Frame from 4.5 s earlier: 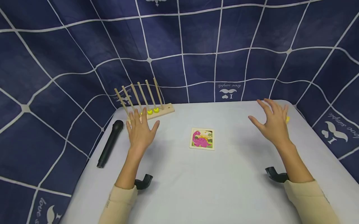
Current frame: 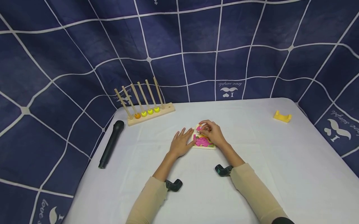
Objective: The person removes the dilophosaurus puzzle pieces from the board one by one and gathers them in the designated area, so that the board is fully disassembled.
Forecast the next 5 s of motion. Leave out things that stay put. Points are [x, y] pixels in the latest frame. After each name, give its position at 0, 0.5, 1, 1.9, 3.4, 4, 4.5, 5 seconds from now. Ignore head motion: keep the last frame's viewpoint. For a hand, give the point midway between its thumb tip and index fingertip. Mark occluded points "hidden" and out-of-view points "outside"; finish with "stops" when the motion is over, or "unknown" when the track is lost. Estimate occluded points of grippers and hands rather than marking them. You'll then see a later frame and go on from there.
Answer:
puzzle piece with pink dinosaur head: [200, 129] [225, 121] [234, 127] hidden [234, 129] stops
right hand: [198, 128] [224, 120] [235, 127] [228, 126] [199, 133] stops

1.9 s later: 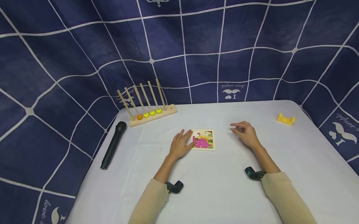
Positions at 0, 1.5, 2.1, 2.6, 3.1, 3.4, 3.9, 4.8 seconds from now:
cream puzzle piece with pink spot: [204, 134] [204, 134] [204, 133] [203, 134] [202, 133] [202, 133] [203, 131] [245, 127]
right hand: [231, 128] [201, 135] [202, 135] [203, 133] [202, 133] [202, 133] [204, 130] [248, 128]

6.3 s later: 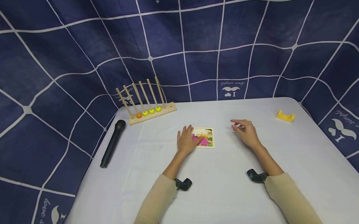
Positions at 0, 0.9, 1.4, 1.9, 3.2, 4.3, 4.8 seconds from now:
corner puzzle piece with green foliage: [209, 132] [209, 132] [209, 132] [209, 132] [244, 122] [259, 129] [259, 129]
right hand: [232, 124] [206, 133] [206, 133] [206, 132] [245, 121] [261, 129] [259, 121]

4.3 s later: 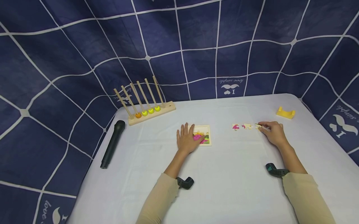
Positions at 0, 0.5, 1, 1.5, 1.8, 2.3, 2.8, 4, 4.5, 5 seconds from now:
pink and green edge puzzle piece: [195, 135] [195, 135] [195, 135] [195, 135] [193, 135] [193, 135] [195, 129] [237, 135] stops
right hand: [261, 126] [259, 118] [208, 123] [192, 135] [192, 136] [192, 135] [195, 130] [240, 135] [228, 131] [201, 133]

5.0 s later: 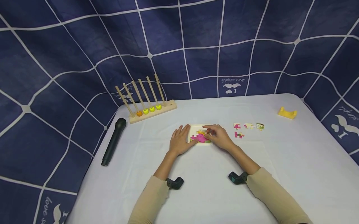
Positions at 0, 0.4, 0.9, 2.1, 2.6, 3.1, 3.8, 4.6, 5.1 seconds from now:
pink and yellow puzzle piece: [201, 134] [201, 134] [201, 133] [245, 131] [251, 134] stops
right hand: [203, 132] [199, 133] [198, 133] [246, 130] [253, 134] [253, 133] [209, 132] [207, 135] [206, 134]

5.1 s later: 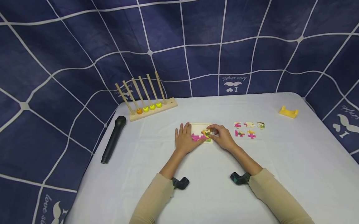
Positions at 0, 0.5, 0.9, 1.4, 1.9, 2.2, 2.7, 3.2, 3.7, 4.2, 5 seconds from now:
orange and green puzzle piece: [207, 133] [208, 129] [224, 127] [261, 130] [263, 134] stops
right hand: [207, 133] [210, 127] [227, 125] [266, 129] [269, 133] [268, 134] [253, 126] [214, 129] [196, 132] [192, 138] [192, 138]

